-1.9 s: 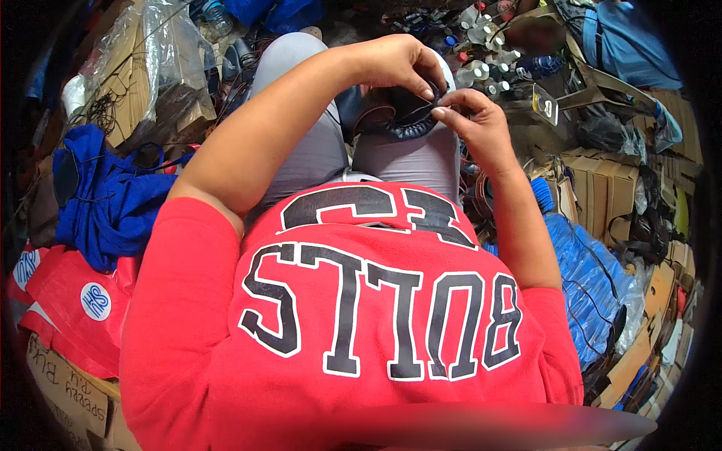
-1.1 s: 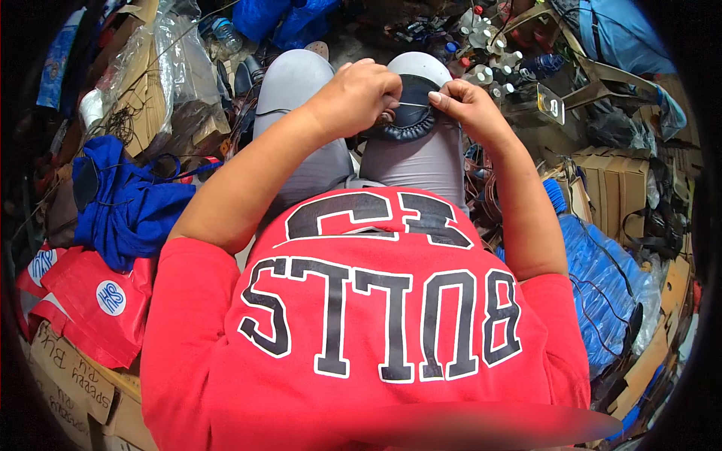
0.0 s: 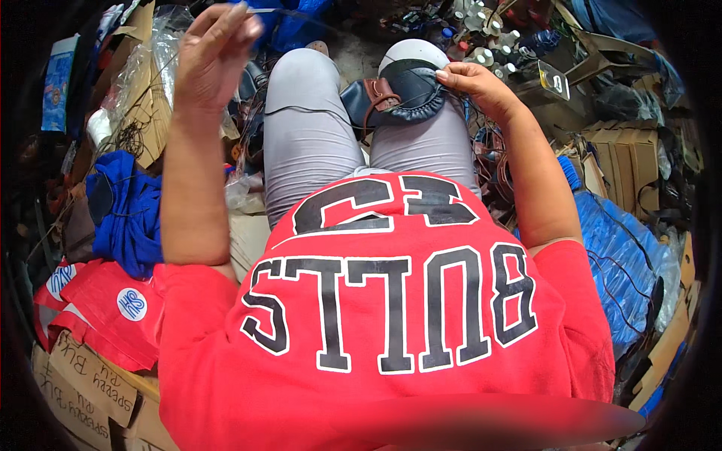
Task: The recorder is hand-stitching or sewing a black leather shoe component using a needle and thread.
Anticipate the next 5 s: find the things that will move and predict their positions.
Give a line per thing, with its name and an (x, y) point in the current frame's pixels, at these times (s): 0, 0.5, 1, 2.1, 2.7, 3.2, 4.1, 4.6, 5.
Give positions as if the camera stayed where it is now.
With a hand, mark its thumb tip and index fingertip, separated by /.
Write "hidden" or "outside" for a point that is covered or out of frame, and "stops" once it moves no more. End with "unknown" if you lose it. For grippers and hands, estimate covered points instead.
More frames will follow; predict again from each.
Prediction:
black leather shoe upper: (399, 95) (397, 93) (415, 99) (415, 89) (413, 86) (407, 88) (391, 88) stops
black thread: (307, 109) (300, 97) (294, 88) (328, 168) (329, 166) (324, 166) hidden hidden hidden
right hand: (435, 75)/(440, 88) (432, 76)/(435, 85) (436, 77)/(440, 88) (435, 74)/(439, 80) (445, 74)/(440, 78) (437, 79)/(434, 78) (425, 97)/(432, 82) stops

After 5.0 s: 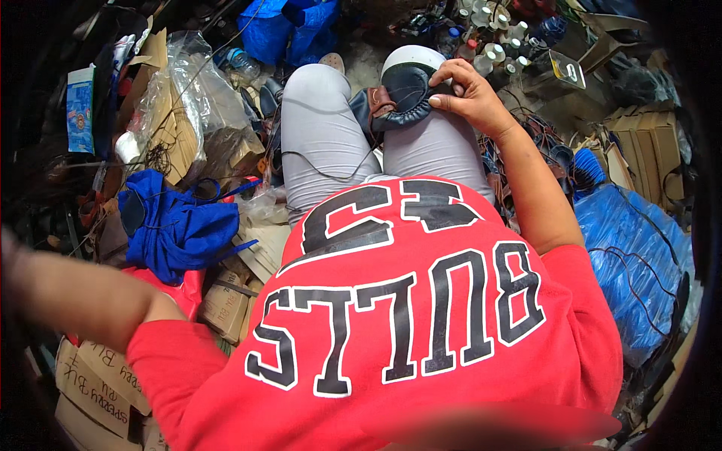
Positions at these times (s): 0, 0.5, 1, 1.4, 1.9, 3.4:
black leather shoe upper: (396, 98) (405, 99) (407, 103) stops
sewing needle: hidden (404, 83) (416, 90) stops

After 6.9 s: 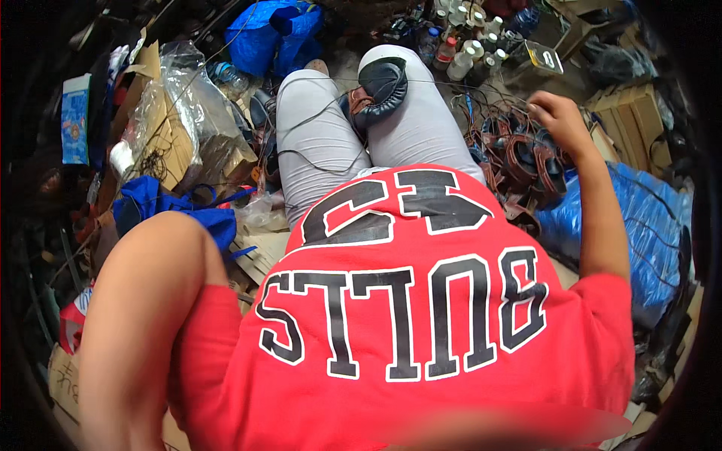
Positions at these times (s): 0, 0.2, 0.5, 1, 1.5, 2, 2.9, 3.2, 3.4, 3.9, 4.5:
black leather shoe upper: (377, 90) (377, 90) (377, 90) (390, 90) (376, 90) (378, 98) (379, 102) (379, 102) (378, 103) (391, 106) (391, 107)
sewing needle: hidden (523, 50) (500, 43) (455, 53) (419, 64) (391, 74) (394, 86) (392, 83) (389, 85) (405, 83) (414, 87)
black thread: (327, 113) (317, 113) (410, 82) (454, 86) (423, 89) (322, 154) (321, 155) (320, 154) (320, 155) (329, 161) (337, 165)
right hand: (527, 102)/(526, 100) (560, 61)/(551, 56) (514, 82)/(504, 88) unknown

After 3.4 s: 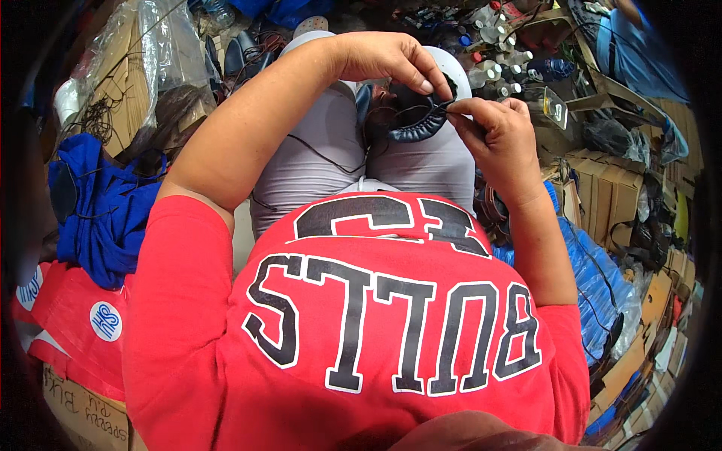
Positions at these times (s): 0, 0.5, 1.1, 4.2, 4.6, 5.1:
black leather shoe upper: (406, 109) (413, 114) (413, 115) (426, 101) (430, 103) (435, 108)
black thread: (327, 158) (329, 160) (332, 162) (344, 139) (352, 163) (342, 146)
right hand: (456, 118)/(457, 115) (471, 119)/(464, 110) (465, 126)/(458, 114) (463, 114)/(473, 104) (473, 127)/(467, 113) (478, 128)/(466, 114)

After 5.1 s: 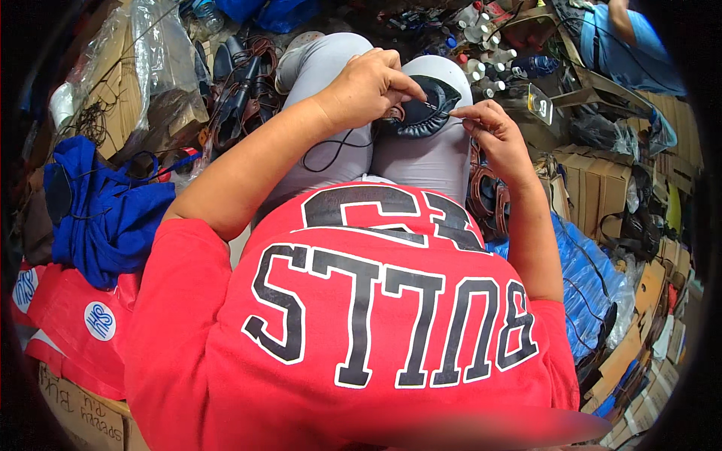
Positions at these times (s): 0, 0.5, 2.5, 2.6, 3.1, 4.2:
black leather shoe upper: (422, 108) (421, 109) (402, 97) (400, 97) (388, 94) (394, 89)
black thread: (333, 149) (333, 149) (351, 145) (349, 145) (351, 146) (363, 77)
left hand: (402, 98)/(419, 97) (413, 103)/(427, 100) (414, 103)/(419, 99) (414, 103)/(418, 99) (400, 100)/(399, 100) unknown
right hand: (465, 127)/(452, 114) (461, 126)/(449, 112) (512, 101)/(515, 98) (505, 104)/(507, 100) (447, 104)/(437, 99) (618, 231)/(620, 227)

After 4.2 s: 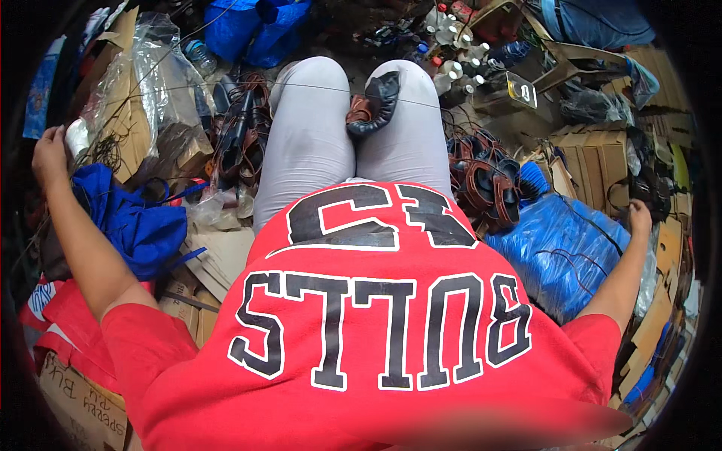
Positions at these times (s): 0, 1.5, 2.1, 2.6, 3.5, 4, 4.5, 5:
black leather shoe upper: (375, 104) (383, 107) (385, 112) (385, 113) (381, 113) (382, 113) (381, 113) (374, 119)
sewing needle: hidden (411, 91) (409, 110) (402, 113) (417, 103) (407, 109) (401, 111) hidden
black thread: (316, 87) (422, 112) (419, 122) (410, 123) (417, 115) (418, 118) (414, 122) (410, 114)
left hand: (68, 116)/(63, 118) (393, 100)/(391, 95) (399, 102)/(405, 101) (389, 110)/(408, 106) (398, 106)/(400, 105) (394, 104)/(403, 105) (393, 104)/(403, 104) (387, 106)/(402, 102)
right hand: (625, 195)/(626, 192) (423, 94)/(418, 90) (420, 116)/(413, 108) (423, 123)/(409, 118) (431, 112)/(424, 104) (426, 113)/(418, 106) (421, 120)/(411, 113) (413, 105)/(404, 105)

